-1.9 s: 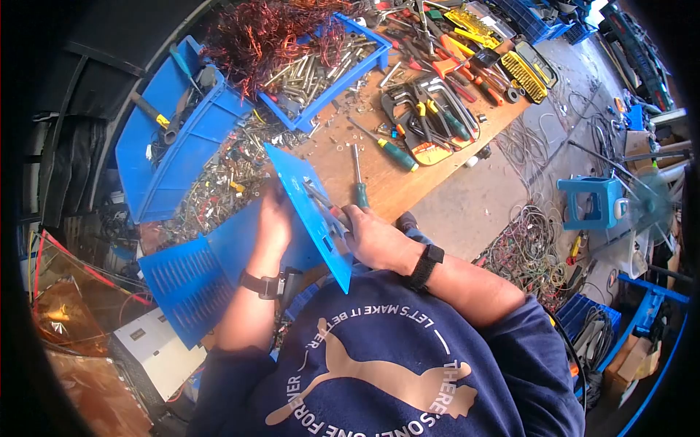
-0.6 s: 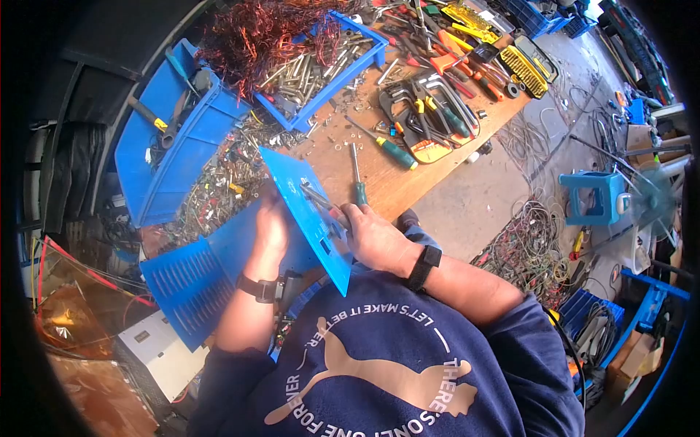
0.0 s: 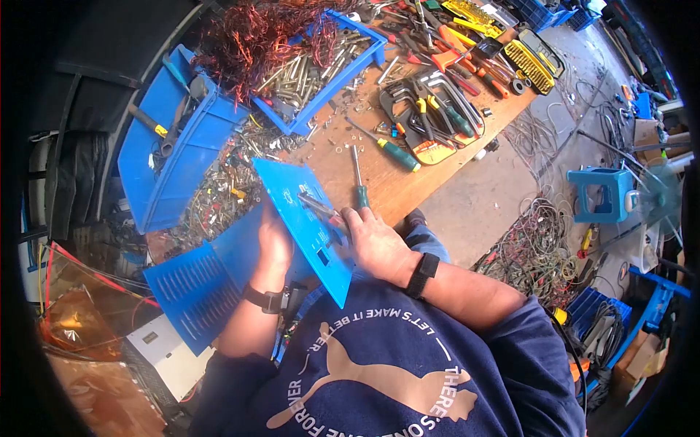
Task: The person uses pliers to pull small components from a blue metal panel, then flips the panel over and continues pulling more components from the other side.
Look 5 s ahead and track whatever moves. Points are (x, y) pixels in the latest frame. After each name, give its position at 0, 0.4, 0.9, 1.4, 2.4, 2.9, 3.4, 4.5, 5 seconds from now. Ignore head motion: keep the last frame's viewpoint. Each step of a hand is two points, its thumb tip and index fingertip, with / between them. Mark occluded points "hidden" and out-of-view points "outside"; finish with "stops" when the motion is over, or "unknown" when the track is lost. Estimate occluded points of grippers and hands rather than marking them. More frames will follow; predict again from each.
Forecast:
blue U-shaped metal panel: (245, 247) (244, 248) (246, 248) (240, 257) (246, 261) (242, 264) (240, 259) (244, 252) (246, 250)
long-nose pliers: (332, 216) (332, 217) (332, 218) (331, 216) (346, 224) (354, 227) (335, 217) stops
left hand: (278, 199)/(284, 187) (282, 199)/(292, 194) (287, 205)/(295, 196) (294, 202)/(297, 195) (299, 197)/(302, 191) (297, 202)/(292, 189) (288, 198)/(288, 189) (289, 203)/(287, 186) (285, 197)/(299, 195)
right hand: (351, 237)/(348, 214) (344, 244)/(345, 218) (340, 244)/(343, 219) (343, 244)/(340, 218) (335, 253)/(338, 225) (343, 242)/(341, 217) (350, 239)/(344, 214) (344, 238)/(342, 219) (350, 232)/(351, 212)

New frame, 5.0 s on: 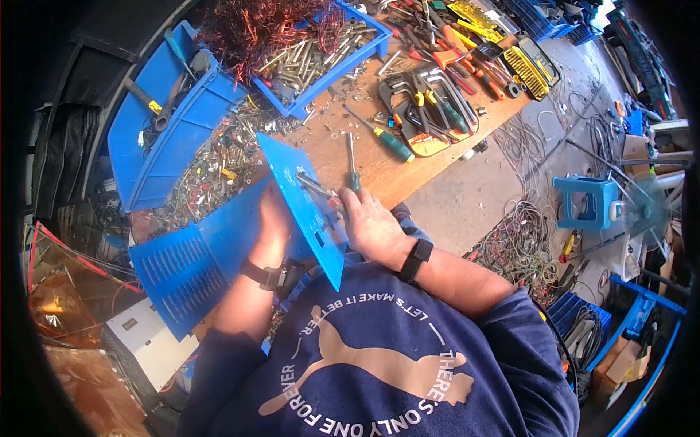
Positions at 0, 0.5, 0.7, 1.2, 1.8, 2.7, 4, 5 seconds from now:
blue U-shaped metal panel: (237, 229) (236, 228) (236, 229) (233, 230) (234, 229) (240, 221) (234, 216) (239, 215)
left hand: (281, 177)/(295, 176) (274, 178)/(285, 169) (287, 185)/(282, 165) (292, 186)/(283, 167) (297, 188)/(286, 170) (288, 187)/(281, 170) (278, 174)/(298, 174) (274, 187)/(288, 181)
right hand: (344, 215)/(346, 196) (351, 223)/(342, 200) (352, 226)/(343, 202) (339, 225)/(334, 203) (348, 230)/(338, 202) (331, 232)/(332, 203) (335, 225)/(338, 196) (332, 227)/(333, 198)

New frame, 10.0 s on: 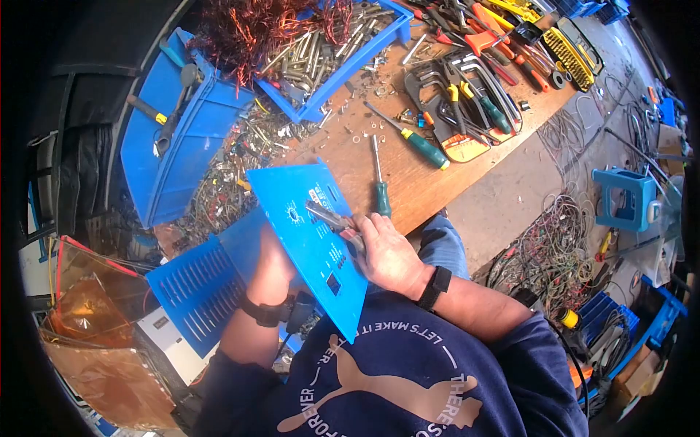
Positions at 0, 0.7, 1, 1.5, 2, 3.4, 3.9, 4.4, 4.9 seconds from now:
blue U-shaped metal panel: (245, 245) (245, 244) (249, 245) (247, 245) (243, 246) (242, 247) (234, 256) (233, 261) (233, 263)
long-nose pliers: (342, 227) (342, 228) (343, 227) (343, 228) (364, 226) (350, 239) (347, 238) (334, 243) (338, 242)
left hand: (288, 206)/(306, 200) (283, 205)/(305, 199) (286, 218)/(299, 207) (287, 217)/(299, 209) (293, 220)/(297, 206) (291, 216)/(297, 200) (300, 219)/(300, 202) (304, 218)/(304, 204) (298, 216)/(307, 212)
right hand: (359, 250)/(357, 219) (361, 250)/(357, 223) (363, 253)/(356, 219) (360, 251)/(357, 222) (377, 256)/(370, 226) (364, 270)/(355, 253) (360, 272)/(366, 241) (338, 277)/(348, 240) (342, 277)/(357, 238)

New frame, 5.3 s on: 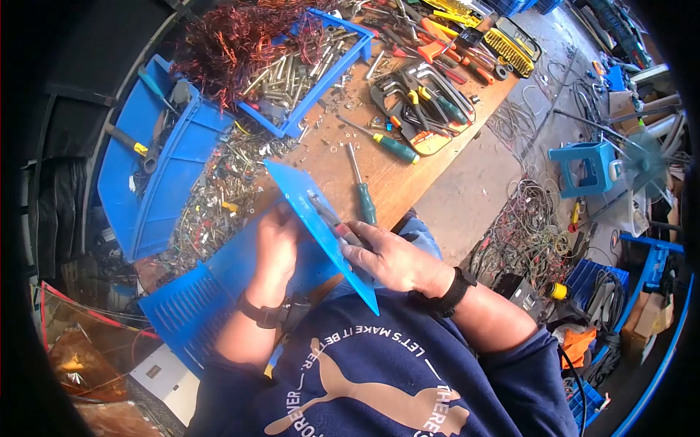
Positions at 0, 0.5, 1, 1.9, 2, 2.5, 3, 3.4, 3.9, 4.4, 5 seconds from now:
long-nose pliers: (339, 227) (342, 219) (348, 197) (355, 220) (353, 221) (340, 230) stops
left hand: (297, 209)/(307, 205) (296, 172)/(260, 147) (286, 189)/(276, 152) (298, 213)/(298, 201) (298, 212)/(300, 203) (301, 211)/(297, 201) (297, 210)/(303, 199) (299, 211)/(298, 196) (286, 181)/(269, 157) (294, 194)/(280, 160) (298, 200)/(283, 165)
right hand: (347, 248)/(346, 228) (361, 246)/(352, 225) (376, 213)/(358, 196) (380, 244)/(363, 220) (379, 248)/(365, 221) (354, 259)/(355, 232) (351, 254)/(356, 230) (351, 252)/(349, 230) (348, 250)/(351, 230) (356, 249)/(346, 227) (356, 247)/(350, 225)

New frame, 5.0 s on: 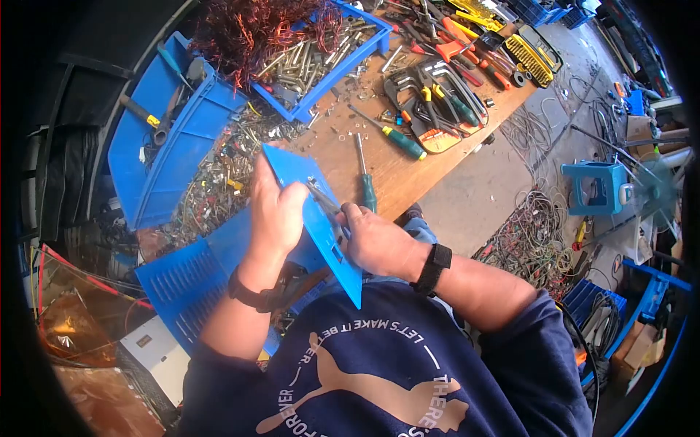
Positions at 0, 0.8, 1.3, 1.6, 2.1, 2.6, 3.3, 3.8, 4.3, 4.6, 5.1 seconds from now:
long-nose pliers: (336, 212) (335, 209) (347, 214) (343, 216) (336, 216) (342, 219) (339, 214) (343, 220) (343, 219) (347, 225) (344, 216)
left hand: (295, 182)/(286, 147) (283, 184)/(282, 148) (298, 203)/(304, 195) (301, 199)/(306, 195) (301, 200)/(305, 197) (301, 199)/(305, 196) (302, 201)/(306, 194) (299, 201)/(299, 185) (302, 201)/(300, 184) (300, 202)/(297, 184) (299, 201)/(296, 192)
right hand: (351, 235)/(347, 213) (347, 236)/(344, 209) (358, 240)/(355, 214) (347, 246)/(349, 219) (341, 237)/(344, 218) (351, 247)/(349, 226) (346, 241)/(348, 219) (355, 245)/(350, 228) (354, 244)/(349, 225) (367, 251)/(357, 232) (364, 241)/(357, 222)

